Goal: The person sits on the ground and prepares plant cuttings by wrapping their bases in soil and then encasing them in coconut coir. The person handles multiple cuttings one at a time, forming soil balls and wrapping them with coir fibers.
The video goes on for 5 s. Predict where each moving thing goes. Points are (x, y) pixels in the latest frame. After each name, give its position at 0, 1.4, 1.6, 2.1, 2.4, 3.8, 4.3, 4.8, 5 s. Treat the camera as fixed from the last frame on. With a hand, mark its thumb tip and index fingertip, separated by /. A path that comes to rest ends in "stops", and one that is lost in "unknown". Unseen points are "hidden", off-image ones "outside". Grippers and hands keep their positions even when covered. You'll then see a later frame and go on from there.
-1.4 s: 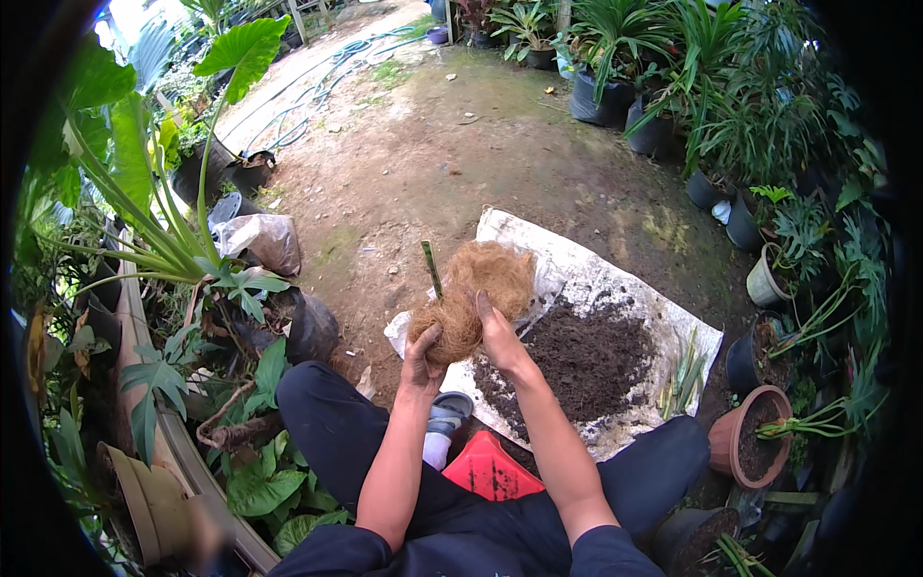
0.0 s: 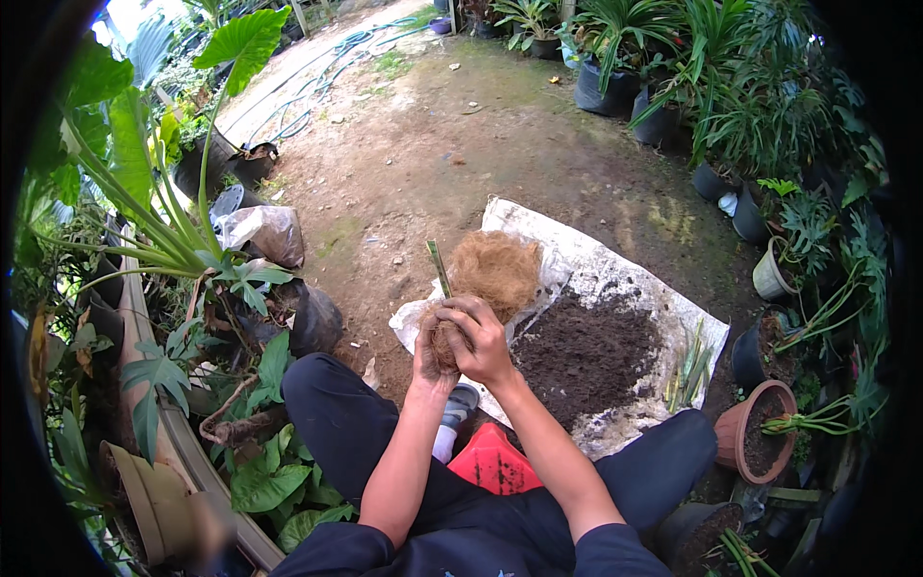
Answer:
coir-wrapped ball with green cutting: (453, 333) (441, 324) (438, 326) (456, 321) (484, 310) (443, 319) (454, 318) (447, 319) (463, 314)
left hand: (427, 316)/(446, 304) (439, 315)/(436, 305) (437, 314)/(430, 304) (438, 317)/(446, 299) (428, 306)/(441, 280) (434, 312)/(436, 300) (456, 313)/(434, 287) (440, 315)/(431, 295) (433, 306)/(440, 287)
right hand: (445, 331)/(442, 310) (462, 305)/(461, 293) (458, 304)/(458, 298) (469, 303)/(473, 293) (510, 283)/(489, 282) (455, 316)/(460, 289) (468, 305)/(466, 287) (433, 333)/(452, 292) (449, 318)/(467, 284)

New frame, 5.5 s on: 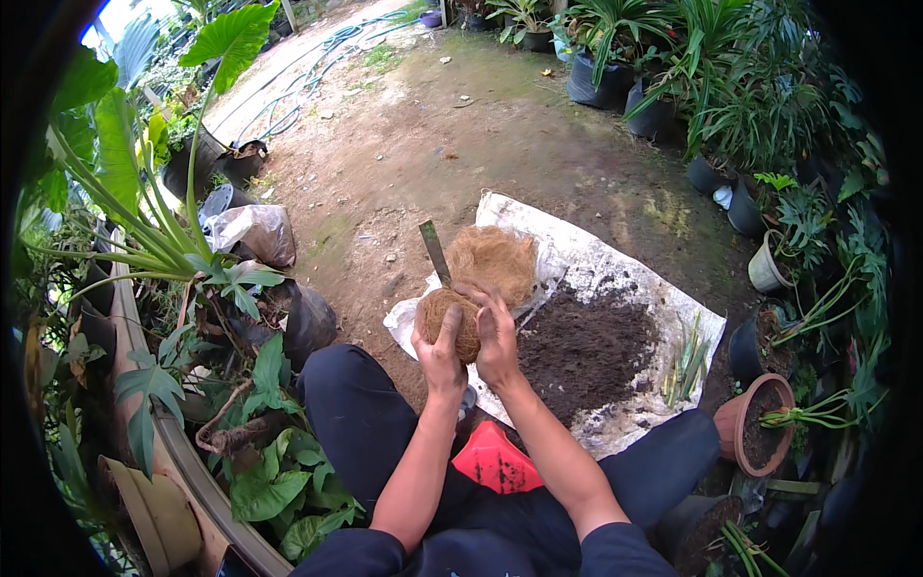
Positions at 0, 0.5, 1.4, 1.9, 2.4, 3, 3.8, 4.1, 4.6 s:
coir-wrapped ball with green cutting: (447, 323) (447, 324) (469, 338) (450, 332) (443, 329) (470, 326) (453, 326) (446, 322) (483, 313)
left hand: (454, 309)/(445, 292) (450, 309)/(442, 288) (439, 315)/(462, 301) (427, 312)/(437, 298) (438, 310)/(436, 297) (429, 304)/(450, 281) (418, 309)/(436, 294) (421, 313)/(432, 298) (432, 304)/(450, 278)
right hand: (469, 308)/(462, 288) (473, 304)/(457, 291) (490, 295)/(467, 286) (454, 317)/(451, 294) (442, 325)/(454, 293) (504, 291)/(479, 285) (467, 303)/(462, 290) (450, 317)/(454, 294) (492, 299)/(485, 282)

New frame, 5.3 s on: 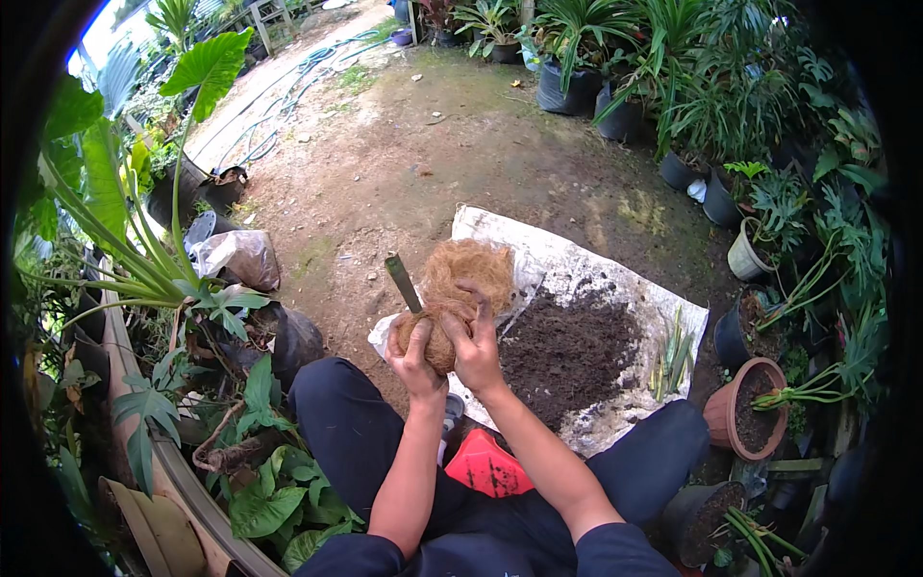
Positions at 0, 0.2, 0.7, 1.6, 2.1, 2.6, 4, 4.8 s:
coir-wrapped ball with green cutting: (434, 340) (429, 340) (456, 322) (453, 332) (456, 341) (445, 341) (445, 335) (429, 331)
left hand: (422, 323)/(415, 314) (415, 325)/(412, 314) (404, 315)/(426, 292) (433, 319)/(431, 303) (423, 319)/(439, 307) (408, 320)/(425, 310) (415, 327)/(421, 306) (402, 323)/(409, 299)
right hand: (446, 315)/(435, 304) (442, 318)/(437, 302) (468, 306)/(461, 291) (455, 320)/(457, 302) (469, 303)/(453, 278) (458, 308)/(453, 307) (444, 332)/(445, 292) (442, 322)/(435, 300)

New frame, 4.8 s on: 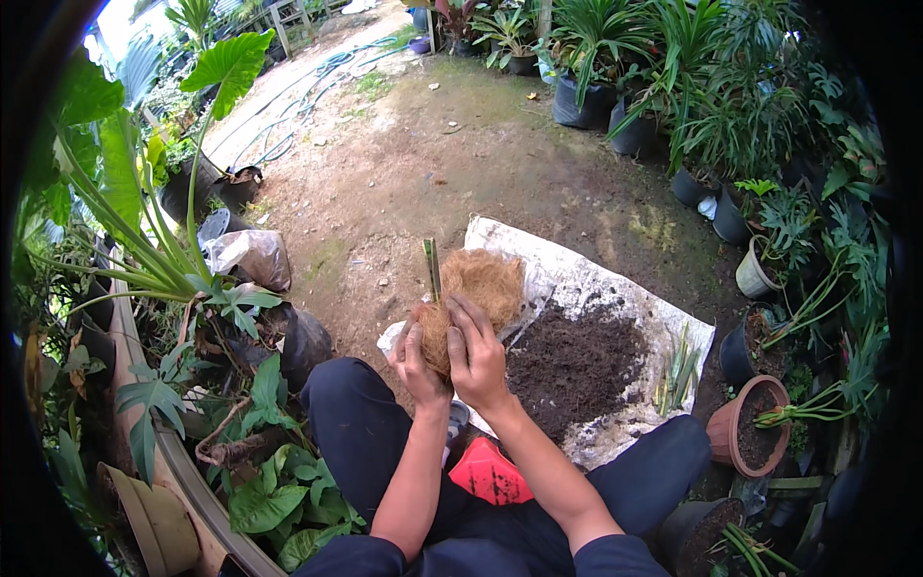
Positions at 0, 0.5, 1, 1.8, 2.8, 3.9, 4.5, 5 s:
coir-wrapped ball with green cutting: (440, 338) (454, 344) (455, 352) (439, 353) (446, 355) (452, 356) (451, 355) (443, 347)
left hand: (415, 329)/(421, 305) (432, 332)/(437, 310) (418, 325)/(438, 315) (397, 337)/(427, 314) (415, 345)/(424, 325) (415, 331)/(438, 324) (419, 335)/(437, 322) (405, 332)/(420, 318)
right hand: (454, 329)/(448, 307) (457, 338)/(446, 322) (500, 311)/(475, 285) (424, 382)/(421, 326) (425, 371)/(423, 349) (440, 347)/(441, 339) (433, 360)/(433, 338) (462, 317)/(468, 285)

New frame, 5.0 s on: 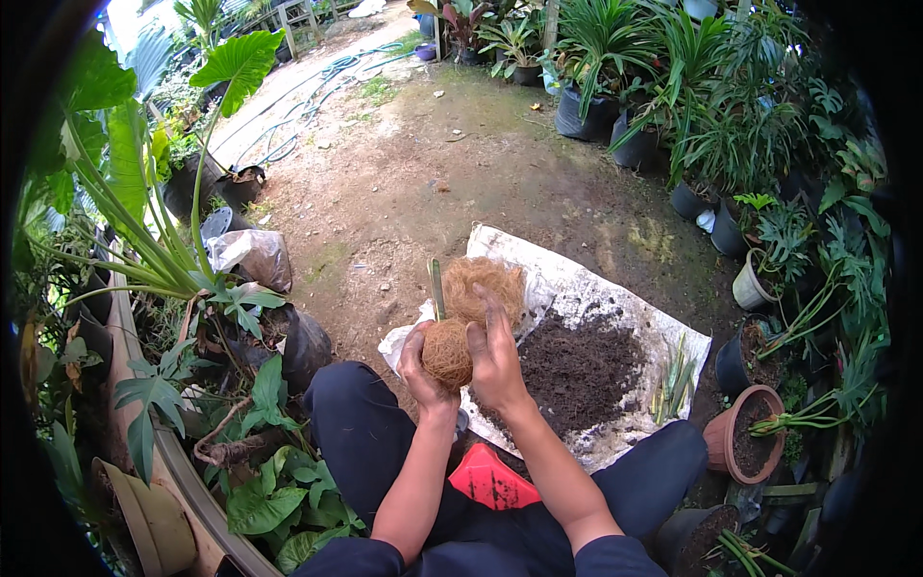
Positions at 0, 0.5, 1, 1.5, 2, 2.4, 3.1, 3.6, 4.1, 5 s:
coir-wrapped ball with green cutting: (448, 352) (455, 356) (469, 347) (478, 341) (471, 342) (452, 346) (460, 352) stops
left hand: (412, 336)/(427, 323) (436, 344)/(442, 327) (456, 339)/(444, 307) (459, 331)/(461, 316) (456, 332)/(442, 312) (424, 334)/(435, 320) (431, 336)/(445, 318) (423, 334)/(441, 314) (429, 336)/(448, 325) (429, 341)/(446, 329)
right hand: (472, 322)/(477, 291) (456, 332)/(448, 326) (466, 331)/(471, 316) (471, 330)/(479, 314) (469, 331)/(477, 315) (443, 339)/(461, 317) (475, 318)/(465, 316) (481, 323)/(480, 287) (451, 360)/(450, 340) (444, 372)/(441, 342)

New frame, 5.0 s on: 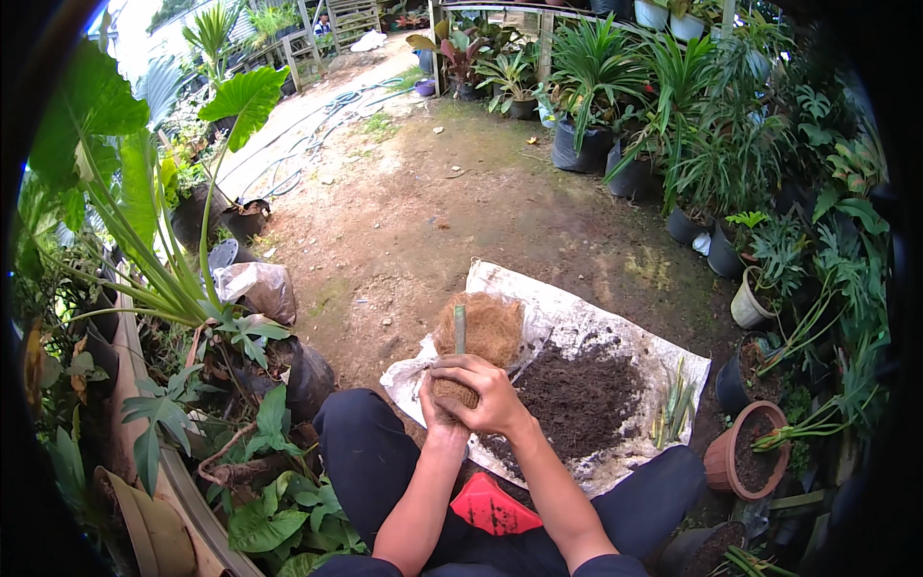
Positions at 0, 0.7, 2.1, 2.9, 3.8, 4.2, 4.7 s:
coir-wrapped ball with green cutting: (457, 388) (467, 386) (525, 360) (474, 379) (455, 377) (473, 375) (522, 379)
left hand: (427, 373)/(444, 361) (432, 367)/(459, 348) (379, 348)/(382, 333) (441, 376)/(453, 356) (421, 363)/(438, 350) (435, 374)/(449, 348) (515, 365)/(512, 341)
right hand: (440, 402)/(437, 374) (464, 383)/(461, 370) (511, 346)/(523, 333) (455, 385)/(458, 368) (477, 354)/(491, 326) (487, 358)/(481, 346) (524, 363)/(524, 352)

